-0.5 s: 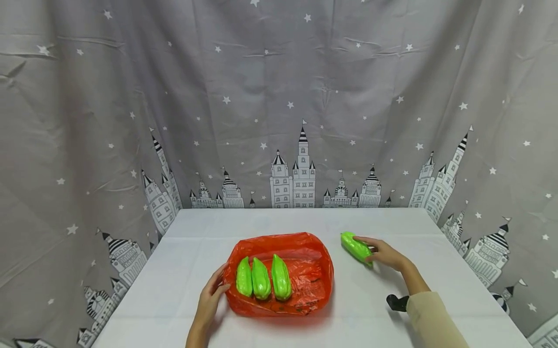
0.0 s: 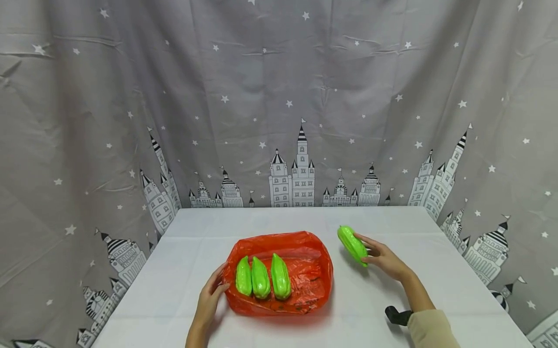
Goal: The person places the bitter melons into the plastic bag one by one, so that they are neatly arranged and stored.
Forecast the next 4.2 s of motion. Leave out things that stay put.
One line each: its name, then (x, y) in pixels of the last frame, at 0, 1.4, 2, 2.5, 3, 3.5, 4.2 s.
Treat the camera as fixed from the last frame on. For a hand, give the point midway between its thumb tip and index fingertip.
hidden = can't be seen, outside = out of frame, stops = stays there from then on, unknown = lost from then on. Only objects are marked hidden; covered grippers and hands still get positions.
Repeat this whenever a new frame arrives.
green bitter melon: (353, 245) (307, 252) (297, 260) (296, 268) (294, 271) stops
right hand: (346, 246) (299, 256) (287, 263) (285, 268) (284, 270) stops

